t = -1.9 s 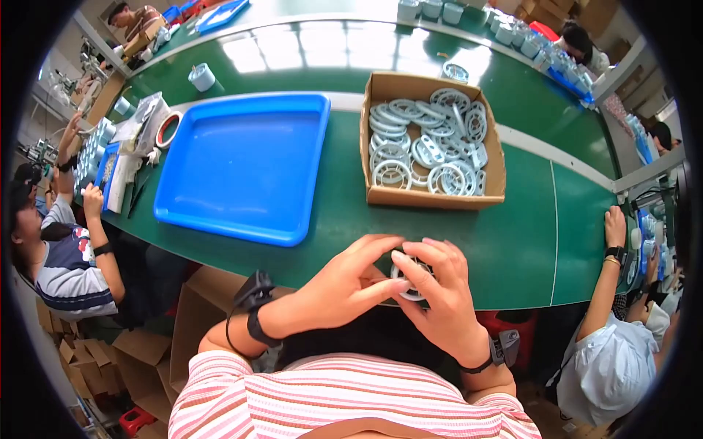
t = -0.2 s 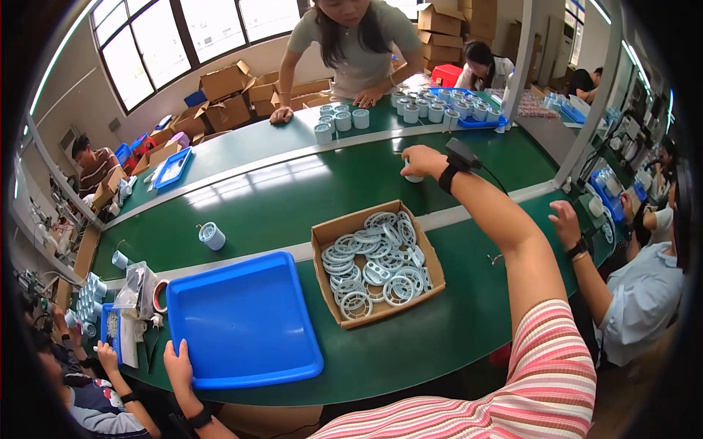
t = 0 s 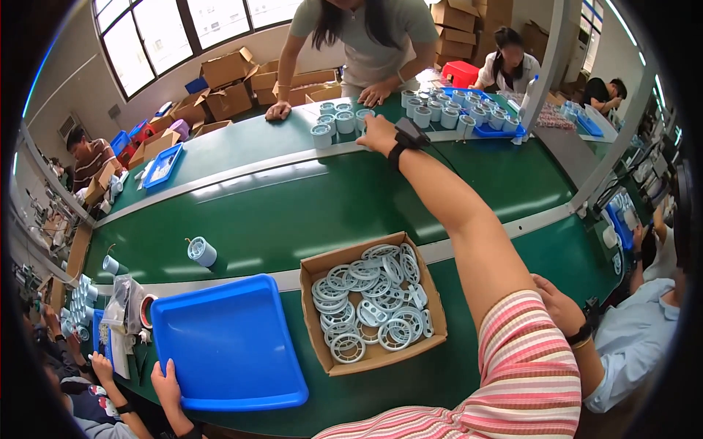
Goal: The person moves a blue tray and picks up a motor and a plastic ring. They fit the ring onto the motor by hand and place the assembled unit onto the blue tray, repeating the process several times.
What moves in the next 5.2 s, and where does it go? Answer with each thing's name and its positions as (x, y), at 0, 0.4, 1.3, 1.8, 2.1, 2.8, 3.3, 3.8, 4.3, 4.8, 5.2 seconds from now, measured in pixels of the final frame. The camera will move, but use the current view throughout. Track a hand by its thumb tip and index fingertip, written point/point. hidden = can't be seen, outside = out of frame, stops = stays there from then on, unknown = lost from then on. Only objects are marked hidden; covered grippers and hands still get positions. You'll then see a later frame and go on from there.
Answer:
empty blue plastic tray: (227, 345) (204, 348) (183, 262) (183, 268) (190, 251) (220, 153) (184, 161) (95, 109) (204, 164) (511, 192) (585, 207)
blue plastic motor tray: (485, 119) (485, 119) (488, 120) (489, 120) (510, 110) (491, 111) (420, 197) (406, 317) (334, 285) (359, 294) (359, 294)
pale blue cylindrical motor: (365, 121) (418, 114) (422, 115) (422, 115) (422, 115) (422, 115) hidden hidden hidden hidden hidden
pale blue cylindrical motor: hidden hidden hidden hidden hidden hidden (499, 227) (436, 319) (356, 309) (387, 333) (387, 333)
pale blue cylindrical motor: hidden hidden hidden hidden hidden hidden (507, 175) (429, 230) (357, 248) (370, 255) (384, 262)
pale blue cylindrical motor: hidden hidden hidden hidden hidden hidden (476, 188) (412, 276) (338, 282) (344, 290) (349, 296)
pale blue cylindrical motor: hidden hidden hidden hidden hidden hidden (522, 157) (442, 192) (372, 214) (385, 218) (398, 223)
pale blue cylindrical motor: hidden hidden hidden hidden hidden hidden (474, 144) (410, 205) (341, 228) (342, 235) (343, 240)
pale blue cylindrical motor: hidden hidden hidden hidden hidden hidden (433, 198) (354, 338) (301, 319) (308, 327) (314, 334)
pale blue cylindrical motor: hidden hidden hidden hidden hidden hidden (434, 144) (352, 230) (297, 248) (299, 253) (300, 256)
pale blue cylindrical motor: hidden hidden hidden hidden hidden hidden (396, 156) (329, 308) (276, 293) (296, 285) (313, 279)
pale blue cylindrical motor: hidden hidden hidden hidden hidden hidden (378, 205) (273, 389) (260, 346) (268, 362) (268, 362)
left hand: (169, 360)/(171, 367) (152, 367)/(157, 368) (122, 310)/(128, 302) (119, 316)/(125, 308) (122, 310)/(129, 302) (194, 178)/(198, 175) (145, 209)/(153, 202) (41, 140)/(63, 140) (43, 233)/(67, 226) (223, 219)/(255, 213) (572, 244)/(555, 221)
right hand: (353, 144)/(366, 124) (402, 135)/(417, 114) (488, 130)/(489, 128) (503, 137)/(506, 141) (514, 134)/(516, 135) (544, 144)/(542, 145) (538, 226)/(526, 207) (472, 273)/(449, 257) (400, 272)/(386, 267) (573, 200)/(539, 215) (618, 231)/(601, 231)

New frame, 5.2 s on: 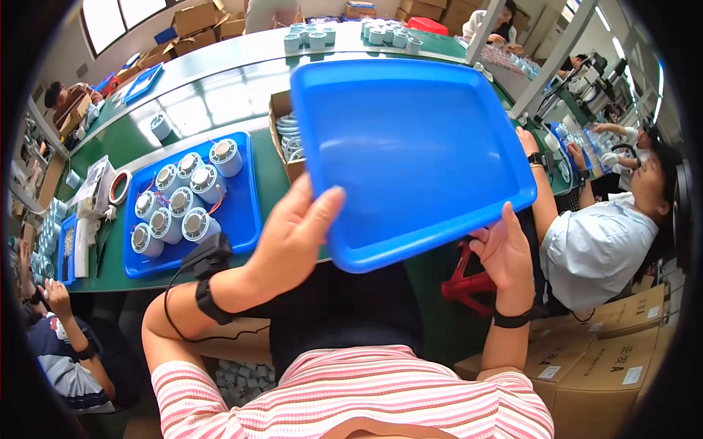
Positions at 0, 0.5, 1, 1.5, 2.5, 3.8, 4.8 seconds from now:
empty blue plastic tray: (409, 159) (455, 130) (435, 135) (393, 56) stops
blue plastic motor tray: (191, 205) (191, 205) (196, 204) (211, 190) (207, 200) stops
pale blue cylindrical motor: (200, 227) (200, 227) (200, 227) (200, 227) (223, 217) (328, 257) (350, 251)
spoked plastic ring: hidden hidden hidden (343, 158) (351, 157) (372, 237) (351, 250)
left hand: (327, 191)/(341, 167) (280, 255)/(281, 233) (257, 260)/(253, 250) (270, 247)/(273, 234) (229, 234)/(224, 210) (332, 283)/(320, 226) (352, 275)/(357, 234)
right hand: (503, 203)/(484, 197) (500, 155)/(497, 156) (484, 163)/(486, 174) (356, 178)/(348, 164) (353, 145)/(354, 136) (375, 259)/(370, 221) (362, 276)/(347, 222)

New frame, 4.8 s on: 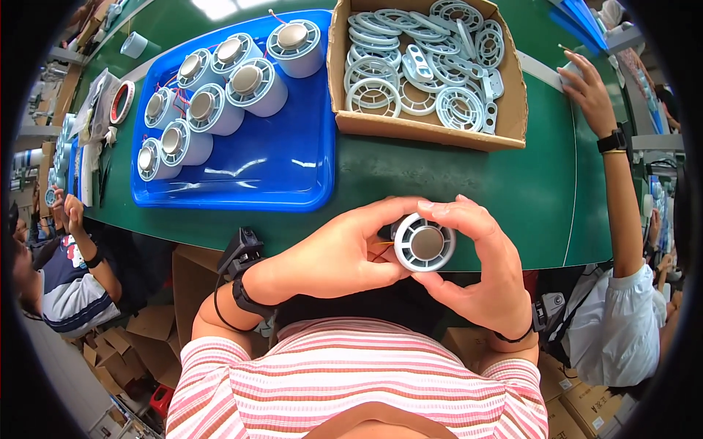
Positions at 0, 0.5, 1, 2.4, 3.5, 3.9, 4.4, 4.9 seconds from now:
pale blue cylindrical motor: (423, 241) (420, 240) (566, 178) hidden hidden hidden hidden hidden
pale blue cylindrical motor: (256, 87) (256, 87) (257, 87) (385, 229) (382, 229) (389, 223) (411, 233) (412, 241)
spoked plastic ring: (425, 241) (422, 241) (576, 176) hidden hidden hidden hidden hidden
spoked plastic ring: (459, 109) (459, 109) (459, 109) (491, 232) (459, 219) (458, 216) (410, 234) (413, 240)
left hand: (413, 268)/(433, 210) (417, 251)/(427, 208) (256, 118)/(271, 69) (389, 254)/(398, 192) (387, 256)/(401, 190) (398, 255)/(406, 186) (411, 265)/(425, 204) (405, 269)/(424, 207)
right hand: (423, 270)/(438, 212) (413, 266)/(420, 216) (559, 189)/(576, 158) (498, 215)/(488, 199) (448, 233)/(475, 189) (447, 237)/(482, 189) (408, 260)/(423, 187) (412, 271)/(417, 208)

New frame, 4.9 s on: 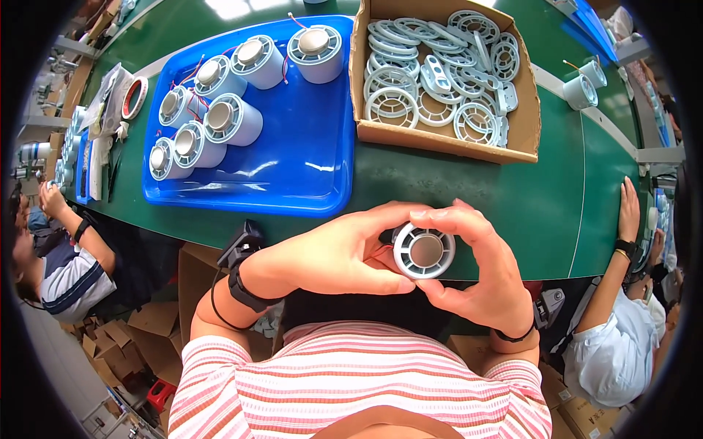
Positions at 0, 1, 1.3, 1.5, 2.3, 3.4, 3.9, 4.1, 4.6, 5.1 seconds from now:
pale blue cylindrical motor: (423, 249) (582, 180) hidden hidden hidden hidden hidden hidden hidden hidden
pale blue cylindrical motor: (232, 120) (236, 121) (237, 117) (277, 184) (404, 250) (426, 257) (424, 261) (426, 261) (555, 198) (567, 182)
pale blue cylindrical motor: (316, 53) (316, 53) (316, 53) (316, 53) (316, 53) (316, 53) (316, 53) (316, 53) (320, 53) (296, 62)
pale blue cylindrical motor: hidden hidden hidden hidden hidden hidden hidden (529, 26) (529, 26) (566, 47)
spoked plastic ring: (424, 249) (585, 180) hidden hidden hidden hidden hidden hidden hidden hidden
spoked plastic ring: (476, 124) (476, 124) (479, 124) (501, 91) (470, 218) (428, 258) (427, 260) (429, 260) (568, 200) hidden
left hand: (417, 278)/(437, 218) (223, 144)/(244, 97) (225, 143)/(239, 88) (273, 206)/(276, 150) (403, 278)/(420, 213) (421, 256)/(434, 221) (419, 278)/(439, 224) (423, 275)/(440, 222) (312, 101)/(334, 44) (292, 87)/(305, 33)
right hand: (423, 280)/(431, 219) (564, 150)/(569, 136) (488, 110)/(497, 105) (514, 118)/(524, 109) (460, 244)/(470, 206) (420, 282)/(449, 247) (420, 290)/(452, 248) (421, 287)/(445, 242) (546, 214)/(567, 181) (557, 54)/(563, 35)

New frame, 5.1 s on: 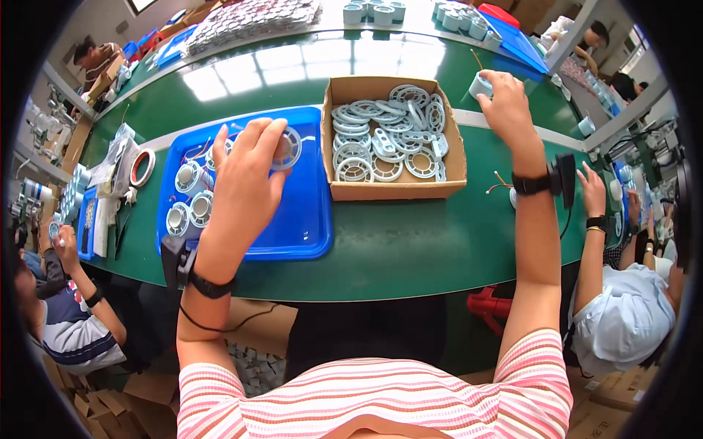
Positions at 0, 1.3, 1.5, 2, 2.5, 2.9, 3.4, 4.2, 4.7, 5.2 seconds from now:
pale blue cylindrical motor: (281, 148) (369, 261) (357, 263) (369, 277) (368, 274) (377, 274) (387, 273) (385, 275) (520, 197) (515, 193)
pale blue cylindrical motor: (481, 87) (487, 119) stops
spoked plastic ring: hidden (416, 100) (425, 183) (420, 249) (421, 251) (412, 267) (388, 272) (389, 278) (528, 192) hidden
left hand: (280, 168)/(287, 126) (375, 282)/(370, 237) (365, 285)/(363, 238) (378, 302)/(372, 251) (374, 297)/(372, 245) (383, 298)/(384, 249) (384, 300)/(395, 248) (381, 280)/(392, 254) (253, 161)/(255, 127) (266, 164)/(260, 121)
right hand: (478, 95)/(480, 76) (410, 114)/(415, 101) (427, 213)/(431, 192) (418, 275)/(423, 243) (415, 273)/(438, 224) (409, 287)/(423, 230) (395, 299)/(392, 245) (392, 302)/(386, 253) (515, 205)/(523, 179) (422, 130)/(416, 117)

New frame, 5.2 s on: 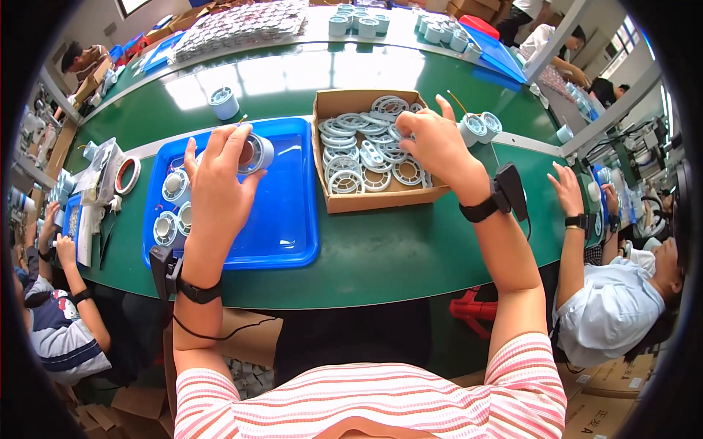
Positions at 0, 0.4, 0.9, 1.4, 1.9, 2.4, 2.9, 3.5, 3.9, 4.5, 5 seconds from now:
pale blue cylindrical motor: (254, 154) (357, 282) (362, 279) (374, 275) (385, 283) (383, 288) (387, 282) (467, 234) (515, 199) hidden hidden
pale blue cylindrical motor: (187, 218) (187, 218) (187, 218) (187, 218) (187, 218) (187, 218) (187, 218) (195, 224) (265, 225) (360, 263) (374, 267)
spoked plastic ring: (404, 132) (416, 199) (408, 257) (397, 269) (384, 277) (382, 282) (385, 280) hidden hidden hidden hidden
spoked plastic ring: hidden hidden hidden hidden hidden hidden hidden (392, 128) (397, 128) (409, 260) (417, 253)
left hand: (256, 171)/(252, 128) (366, 302)/(364, 250) (371, 301)/(362, 248) (379, 298)/(377, 250) (383, 301)/(388, 257) (379, 291)/(386, 258) (371, 271)/(371, 246) (189, 243)/(199, 201) (257, 252)/(261, 199) (371, 285)/(359, 241) (380, 292)/(370, 245)
right hand: (406, 139)/(401, 126) (425, 223)/(419, 207) (407, 279)/(407, 247) (396, 288)/(404, 231) (389, 301)/(375, 254) (387, 303)/(382, 260) (387, 294)/(380, 254) (462, 157)/(461, 144) (391, 128)/(392, 127) (418, 252)/(403, 238) (408, 280)/(415, 239)

